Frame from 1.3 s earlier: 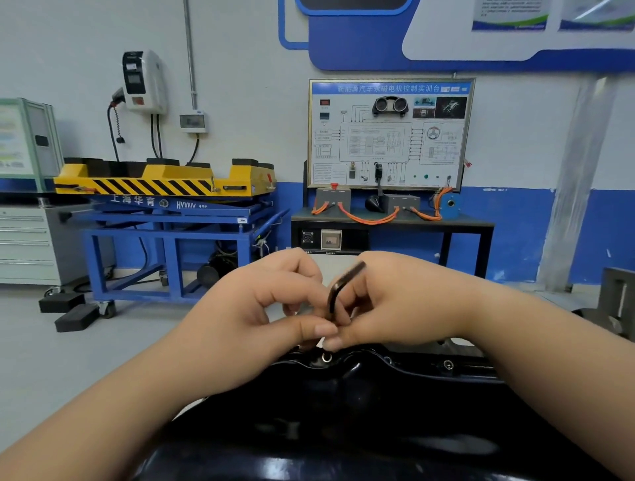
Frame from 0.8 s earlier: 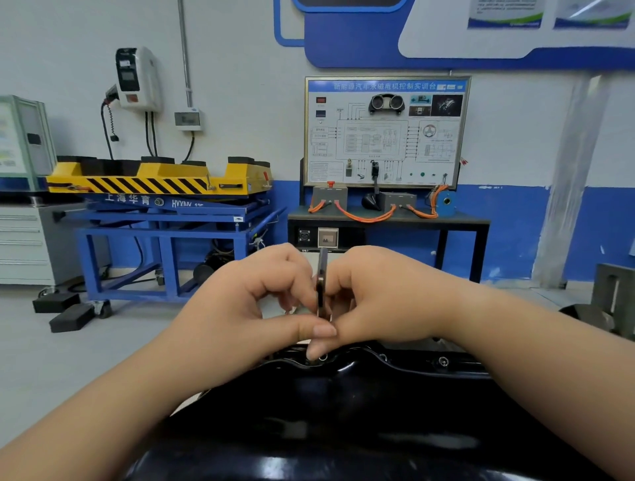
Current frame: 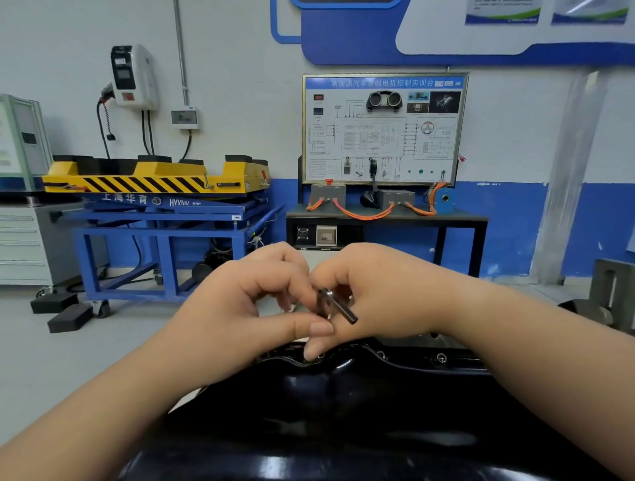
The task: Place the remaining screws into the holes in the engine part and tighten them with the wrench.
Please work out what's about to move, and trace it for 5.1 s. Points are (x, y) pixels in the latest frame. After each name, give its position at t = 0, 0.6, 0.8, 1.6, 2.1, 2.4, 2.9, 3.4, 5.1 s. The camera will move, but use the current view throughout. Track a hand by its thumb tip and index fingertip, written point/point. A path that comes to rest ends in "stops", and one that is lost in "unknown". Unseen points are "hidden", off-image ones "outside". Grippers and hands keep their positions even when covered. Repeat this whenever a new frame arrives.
black L-shaped hex wrench: (325, 300) (320, 293) (318, 291) (312, 285) (314, 288) (314, 286) (312, 288) (319, 297) (308, 310)
left hand: (332, 333)/(322, 319) (336, 329)/(329, 303) (331, 325)/(317, 311) (329, 321)/(322, 307) (328, 331)/(317, 308) (322, 316)/(328, 309) (330, 329)/(314, 311) (333, 334)/(337, 305) (322, 330)/(334, 325)
right hand: (294, 353)/(325, 327) (298, 349)/(328, 333) (294, 349)/(318, 322) (299, 336)/(320, 334) (290, 352)/(321, 320) (306, 332)/(312, 333) (291, 353)/(322, 322) (308, 341)/(310, 334) (268, 319)/(275, 310)

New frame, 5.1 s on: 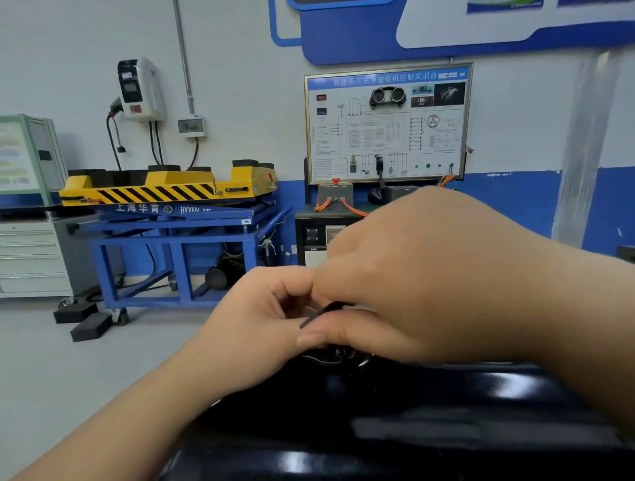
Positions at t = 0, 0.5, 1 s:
left hand: (343, 330)/(354, 324) (366, 346)/(370, 328) (358, 336)/(363, 335)

